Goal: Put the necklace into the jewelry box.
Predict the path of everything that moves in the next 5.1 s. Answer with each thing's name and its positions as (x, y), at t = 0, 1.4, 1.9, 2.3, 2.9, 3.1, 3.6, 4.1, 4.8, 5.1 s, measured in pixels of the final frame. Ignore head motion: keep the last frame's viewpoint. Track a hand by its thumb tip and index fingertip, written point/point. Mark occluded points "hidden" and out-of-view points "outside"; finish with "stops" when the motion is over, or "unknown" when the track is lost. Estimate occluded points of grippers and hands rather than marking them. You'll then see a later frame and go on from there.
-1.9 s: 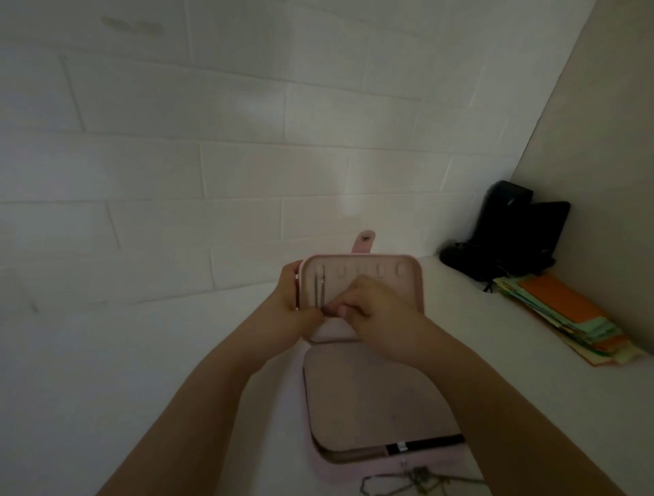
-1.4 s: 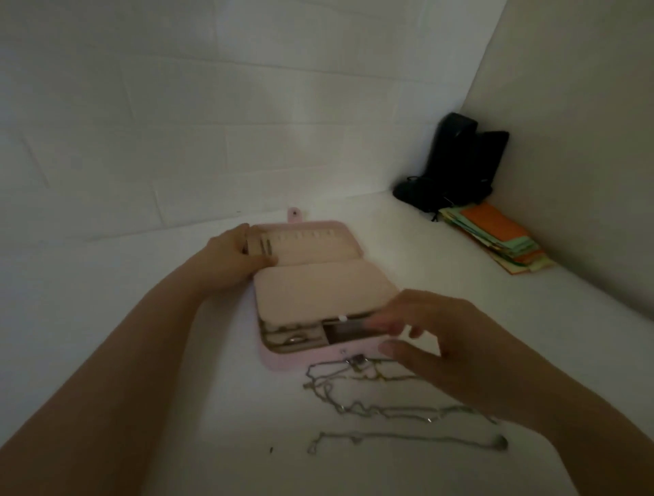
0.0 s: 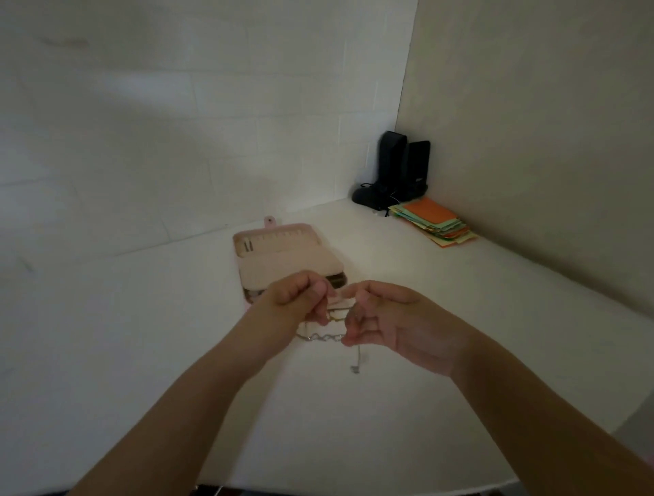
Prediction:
pink jewelry box: (286, 262) (287, 255) (286, 251) (284, 248) (275, 250) (278, 249) (288, 254) (286, 254) (288, 259) (290, 266)
thin silver necklace with small pendant: (347, 315) (259, 208) (260, 216) (253, 205) (260, 200) (260, 207) (265, 218) (259, 222) (261, 229) (260, 243)
left hand: (323, 284)/(333, 301) (240, 214)/(239, 198) (258, 216)/(244, 190) (254, 206)/(243, 187) (250, 202)/(243, 190) (251, 209)/(242, 189) (261, 229)/(243, 192) (259, 234)/(243, 193) (258, 243)/(233, 193) (270, 245)/(237, 203)
right hand: (353, 297)/(338, 304) (261, 192)/(258, 203) (261, 198)/(258, 210) (257, 195)/(256, 211) (266, 192)/(275, 209) (268, 203)/(283, 218) (265, 217)/(271, 227) (256, 215)/(262, 224) (273, 231)/(261, 237) (284, 240)/(270, 236)

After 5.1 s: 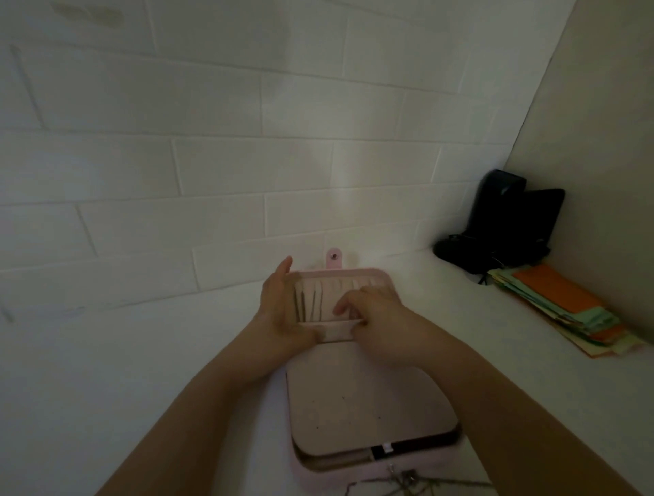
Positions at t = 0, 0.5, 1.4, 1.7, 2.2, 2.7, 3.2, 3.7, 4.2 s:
pink jewelry box: (363, 373) (376, 395) (418, 447) (418, 447) (418, 447) (356, 357) (358, 344) (361, 347) (355, 344)
twisted silver chain necklace: hidden outside outside outside (423, 367) (360, 303) (353, 279) (345, 279) (353, 273)
left hand: (336, 334)/(292, 256) (352, 320)/(358, 294) outside outside (410, 353)/(436, 391) (309, 287)/(294, 276) (330, 266)/(314, 240) (345, 271)/(325, 244) (341, 262)/(331, 246)
right hand: (353, 319)/(331, 307) (452, 388)/(436, 386) outside outside (434, 373)/(411, 395) (355, 264)/(347, 283) (357, 251)/(347, 262) (351, 254)/(348, 268) (362, 254)/(358, 261)

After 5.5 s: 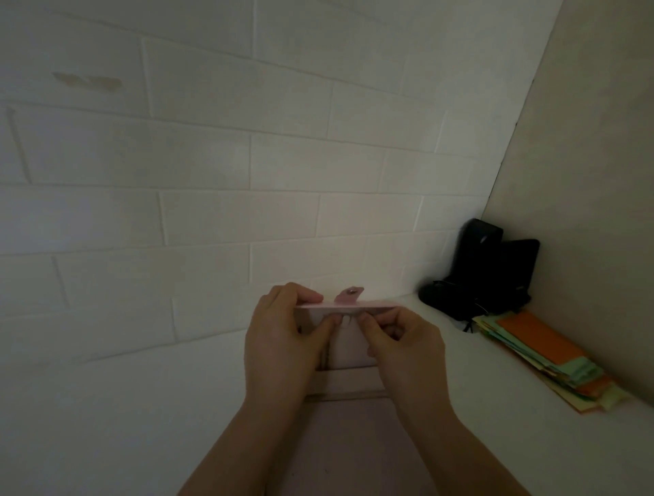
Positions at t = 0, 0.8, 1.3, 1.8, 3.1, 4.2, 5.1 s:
pink jewelry box: (345, 409) (350, 416) (351, 417) (347, 434) (352, 452) (352, 452) (345, 418)
twisted silver chain necklace: (347, 318) (341, 338) (339, 339) (331, 361) stops
gold chain necklace: outside outside outside outside outside (360, 305) (366, 342)
left hand: (335, 315)/(323, 303) (338, 372)/(320, 296) (337, 370)/(320, 295) (330, 376)/(307, 313) outside (344, 313)/(358, 328) (344, 308)/(334, 305)
right hand: (360, 312)/(363, 329) (343, 326)/(340, 327) (346, 337)/(341, 330) (383, 386)/(361, 378) outside (368, 302)/(358, 311) (372, 290)/(364, 298)

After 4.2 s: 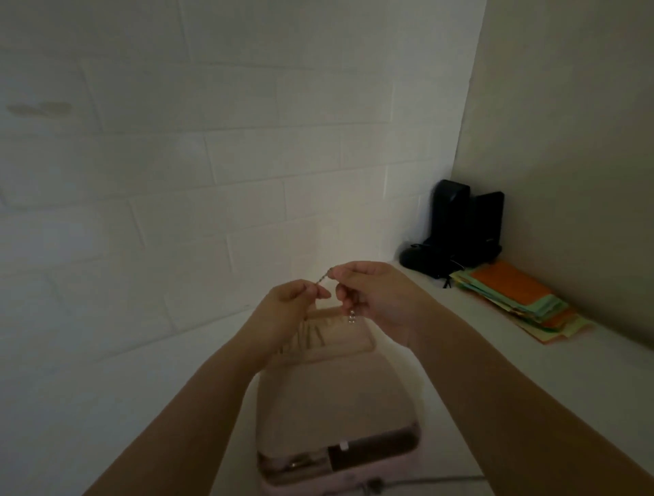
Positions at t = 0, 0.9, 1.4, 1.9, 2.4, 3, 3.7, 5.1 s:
pink jewelry box: (332, 399) (325, 374) (329, 372) (333, 367) (330, 371) (331, 374) (331, 379) (337, 394)
gold chain necklace: (329, 276) (342, 309) (338, 318) (340, 307) (344, 313) (344, 313) (338, 325) (338, 325)
dark silver necklace with heart pendant: (419, 482) hidden hidden hidden hidden hidden hidden outside
left hand: (316, 285)/(330, 297) (316, 280)/(308, 280) (335, 288)/(307, 273) (330, 276)/(306, 277) (342, 297)/(308, 273) (343, 313)/(307, 273) (328, 292)/(311, 275) outside
right hand: (331, 272)/(322, 281) (339, 261)/(331, 269) (336, 283)/(333, 296) (347, 277)/(343, 284) (349, 313)/(356, 329) (342, 306)/(338, 300) (355, 328)/(336, 318) (501, 494)/outside

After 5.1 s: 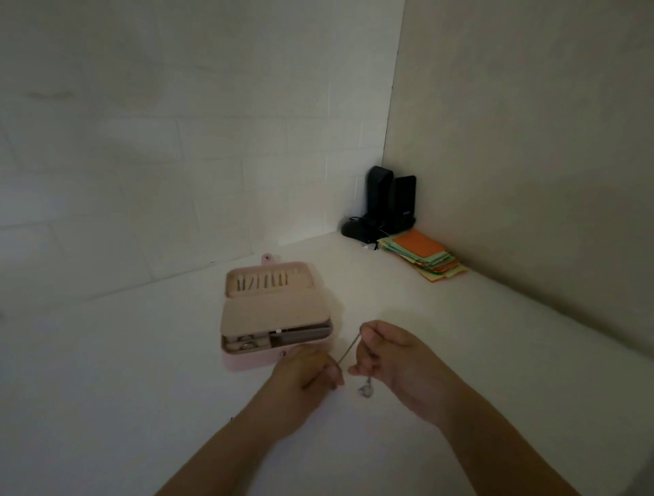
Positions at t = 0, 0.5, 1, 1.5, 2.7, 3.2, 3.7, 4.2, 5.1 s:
pink jewelry box: (276, 312) (276, 312) (276, 312) (277, 316) (277, 294) stops
dark silver necklace with heart pendant: (350, 348) (303, 280) (290, 241) (287, 252) (294, 243) (298, 238) (298, 236) (297, 239) (296, 243)
left hand: (336, 368)/(341, 387) (276, 270)/(287, 282) (282, 247)/(288, 253) (272, 259)/(262, 267) (299, 245)/(269, 221) (286, 237)/(267, 223) (289, 228)/(267, 223) (286, 238)/(267, 223) (285, 246)/(267, 223)
right hand: (360, 332)/(358, 344) (326, 298)/(318, 306) (303, 228)/(293, 233) (300, 229)/(291, 235) (300, 227)/(292, 237) (305, 228)/(305, 237) (304, 246)/(313, 248) (302, 236)/(314, 254) (304, 244)/(323, 261)

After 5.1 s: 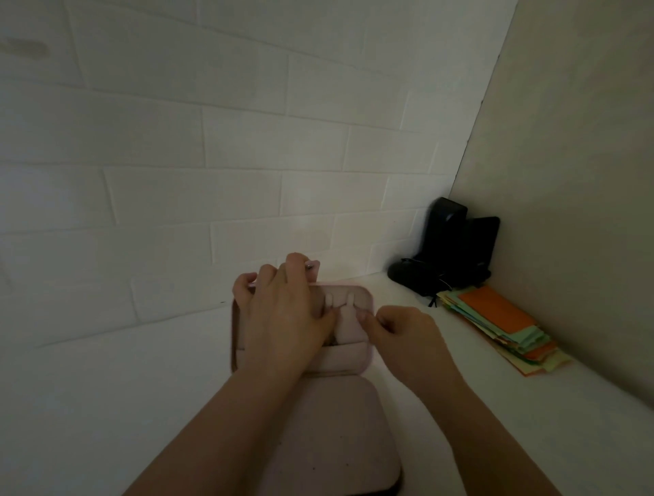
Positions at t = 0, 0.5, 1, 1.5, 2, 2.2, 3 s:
pink jewelry box: (319, 391) (318, 395) (309, 394) (307, 397) (311, 407) (311, 437) (316, 454)
dark silver necklace with heart pendant: (347, 306) (348, 317) (343, 321) (349, 325) (349, 325) hidden hidden
left hand: (331, 307)/(309, 270) (342, 339)/(310, 274) (319, 321)/(315, 252) (286, 286)/(294, 273) (241, 280)/(270, 289) (234, 330)/(263, 339) outside/(256, 439)
right hand: (359, 307)/(386, 341) (357, 328)/(348, 320) (346, 322)/(338, 314) (357, 349)/(335, 337) (392, 294)/(386, 276) (394, 340)/(379, 324) outside/(382, 466)

